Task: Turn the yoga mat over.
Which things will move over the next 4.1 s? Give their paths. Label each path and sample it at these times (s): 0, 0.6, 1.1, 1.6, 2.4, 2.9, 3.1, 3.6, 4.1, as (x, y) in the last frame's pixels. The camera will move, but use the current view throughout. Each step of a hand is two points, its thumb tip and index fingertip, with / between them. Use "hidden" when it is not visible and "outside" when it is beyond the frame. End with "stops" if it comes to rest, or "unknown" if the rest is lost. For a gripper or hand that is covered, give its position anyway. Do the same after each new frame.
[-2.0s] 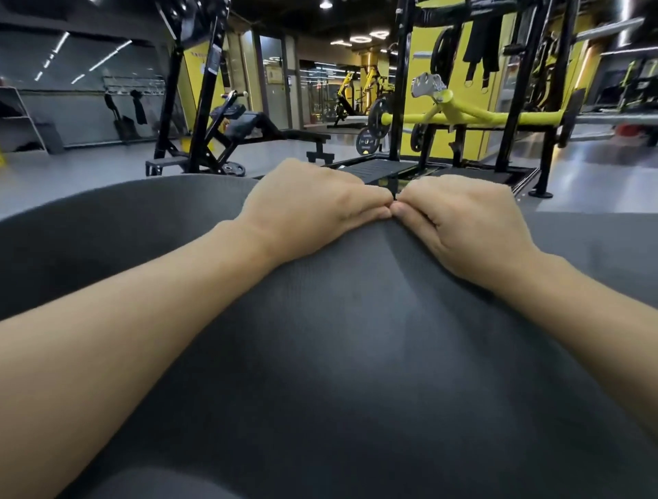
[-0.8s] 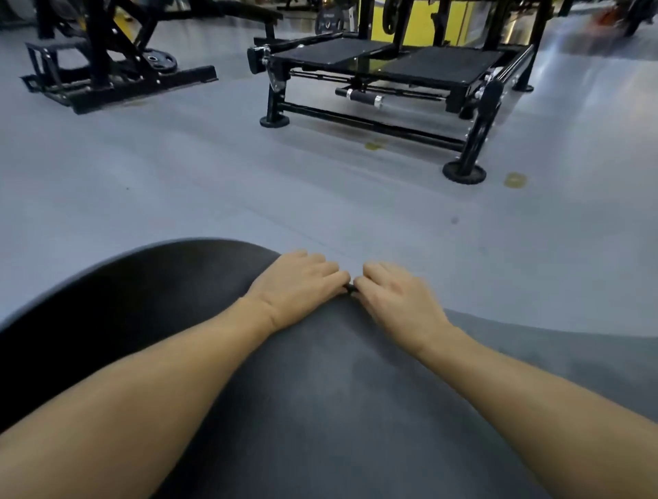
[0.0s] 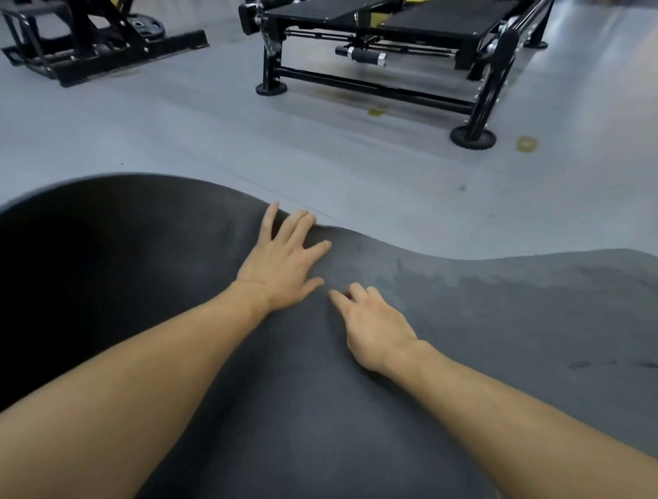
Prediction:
gray and blue yoga mat: (329, 360) (377, 337) (359, 364) (356, 370) (306, 381) (245, 378) (242, 382) (217, 374) (191, 379)
white wet wipe: hidden hidden (365, 406) (403, 427) (300, 424) (161, 457) (142, 449) (119, 448) (94, 446)
left hand: (322, 277)/(325, 239) (322, 367)/(326, 338) (332, 450)/(343, 399) (337, 442)/(336, 386) (256, 449)/(254, 399) (159, 477)/(159, 423) (134, 486)/(131, 433) (92, 444)/(91, 425) (35, 451)/(22, 405)
right hand: (351, 322)/(335, 295) (344, 370)/(335, 358) (368, 424)/(351, 378) (362, 442)/(359, 395) (259, 418)/(249, 384) (161, 456)/(149, 414) (150, 448)/(137, 438) (98, 421)/(89, 425) (108, 448)/(89, 437)

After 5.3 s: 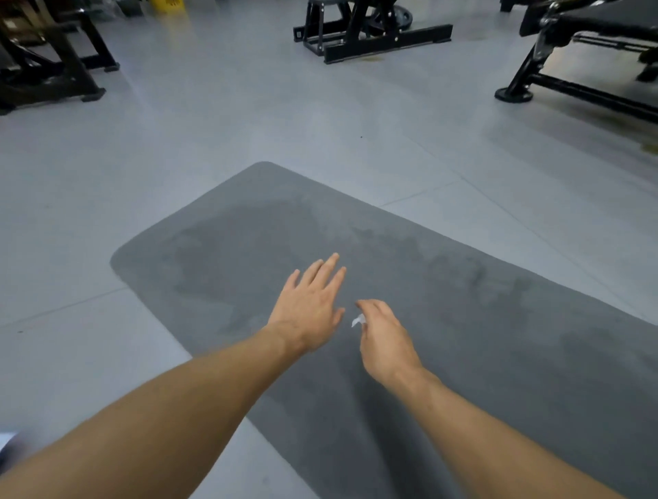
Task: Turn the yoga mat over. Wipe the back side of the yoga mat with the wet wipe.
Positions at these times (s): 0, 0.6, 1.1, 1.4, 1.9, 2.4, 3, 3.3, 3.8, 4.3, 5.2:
white wet wipe: (359, 321) (471, 416) outside outside outside outside outside outside outside outside outside
left hand: (342, 306)/(341, 263) (449, 421)/(457, 375) outside outside outside outside outside outside/(533, 493) outside/(511, 497) outside/(478, 484) outside
right hand: (371, 329)/(356, 309) (485, 428)/(468, 395) outside outside outside outside outside outside outside outside outside

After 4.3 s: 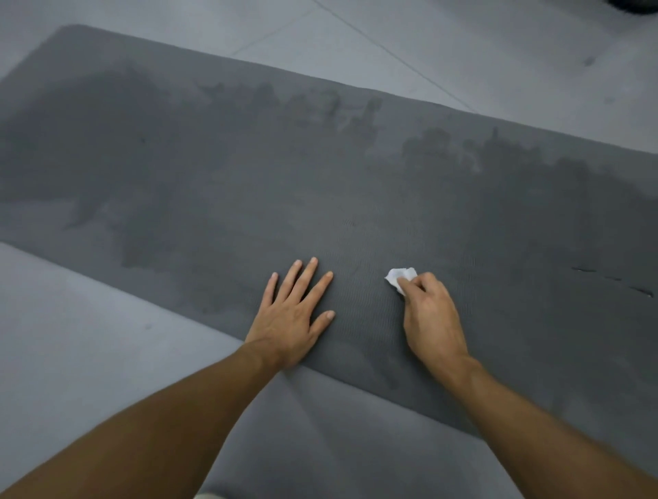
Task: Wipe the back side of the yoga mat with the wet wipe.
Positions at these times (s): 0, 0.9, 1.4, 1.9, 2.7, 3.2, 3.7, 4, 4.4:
white wet wipe: (401, 279) (418, 337) (454, 375) (438, 368) (431, 387) (533, 348) (518, 380) (599, 393) (505, 379)
left hand: (329, 308)/(326, 269) (374, 312)/(376, 279) (405, 319)/(411, 285) (404, 319)/(409, 285) (415, 327)/(426, 297) (441, 331)/(449, 298) (440, 335)/(452, 304) (441, 335)/(452, 303) (461, 349)/(471, 316)
right hand: (417, 301)/(405, 289) (435, 351)/(424, 325) (477, 376)/(465, 352) (389, 414)/(417, 359) (388, 444)/(416, 379) (495, 374)/(536, 350) (480, 416)/(517, 379) (541, 412)/(596, 391) (475, 420)/(510, 379)

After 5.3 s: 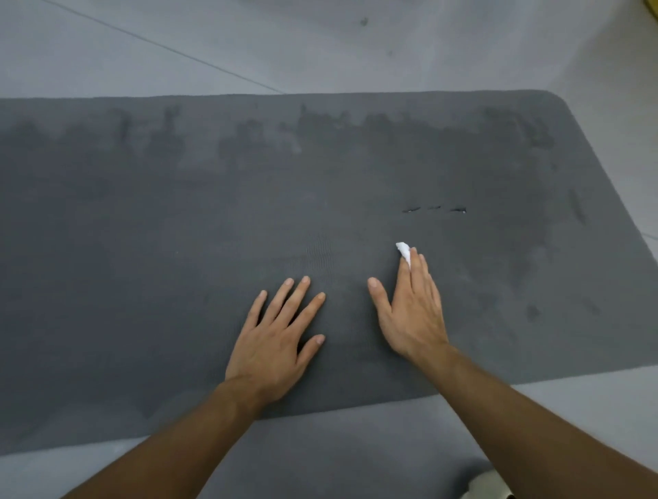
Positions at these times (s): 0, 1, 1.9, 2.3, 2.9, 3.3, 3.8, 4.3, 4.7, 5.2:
white wet wipe: (404, 253) (167, 223) (123, 275) (266, 191) (189, 154) (152, 105) (151, 109) (145, 84) (176, 113) (163, 117)
left hand: (319, 334)/(317, 294) (151, 310)/(121, 282) (146, 312)/(118, 278) (123, 308)/(103, 274) (105, 206)/(84, 180) (124, 161)/(104, 135) (133, 172)/(110, 141) (135, 175)/(121, 149) (128, 159)/(128, 140) (139, 151)/(137, 130)
right hand: (375, 281)/(408, 249) (147, 267)/(174, 217) (125, 320)/(128, 266) (242, 220)/(278, 191) (158, 185)/(201, 152) (135, 134)/(161, 108) (137, 139)/(158, 112) (119, 109)/(156, 86) (152, 128)/(189, 105) (137, 148)/(168, 120)

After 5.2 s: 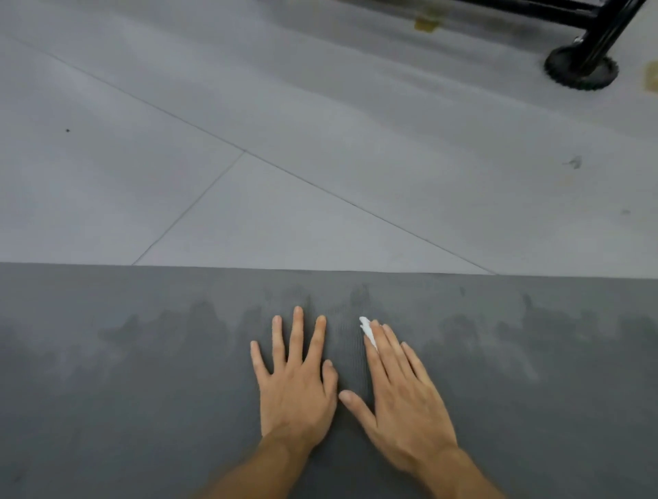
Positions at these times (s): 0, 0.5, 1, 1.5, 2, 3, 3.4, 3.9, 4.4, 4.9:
white wet wipe: (368, 332) (377, 284) (441, 282) (483, 316) (501, 355) (497, 285) (573, 305) (582, 330) (548, 325) (647, 300)
left hand: (326, 360)/(318, 321) (341, 334)/(330, 299) (345, 333)/(336, 301) (381, 339)/(375, 300) (435, 352)/(426, 309) (435, 350)/(429, 308) (453, 343)/(453, 302) (463, 340)/(459, 300) (476, 337)/(471, 299) (538, 345)/(528, 301)
right hand: (343, 388)/(369, 329) (355, 324)/(378, 279) (417, 316)/(445, 276) (458, 342)/(486, 302) (480, 399)/(499, 347) (480, 315)/(499, 279) (561, 327)/(576, 298) (563, 364)/(586, 320) (539, 369)/(545, 319) (610, 317)/(643, 296)

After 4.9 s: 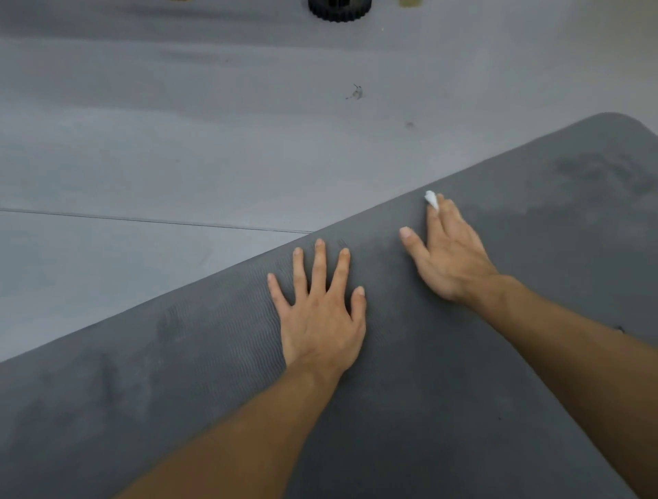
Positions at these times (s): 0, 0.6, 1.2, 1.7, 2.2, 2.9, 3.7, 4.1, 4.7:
white wet wipe: (432, 201) (462, 211) (494, 237) (462, 288) (496, 279) (550, 286) (581, 320) (586, 347) (603, 258)
left hand: (358, 287)/(340, 247) (356, 285)/(346, 248) (383, 290)/(375, 249) (415, 297)/(405, 255) (427, 308)/(416, 265) (454, 338)/(446, 291) (536, 331)/(524, 285) (529, 332)/(517, 286) (515, 340)/(504, 290)
right hand: (407, 230)/(434, 197) (444, 234)/(462, 205) (476, 266)/(493, 225) (461, 350)/(465, 284) (474, 332)/(491, 270) (534, 340)/(546, 280) (579, 370)/(581, 313) (606, 408)/(582, 334) (601, 288)/(599, 243)

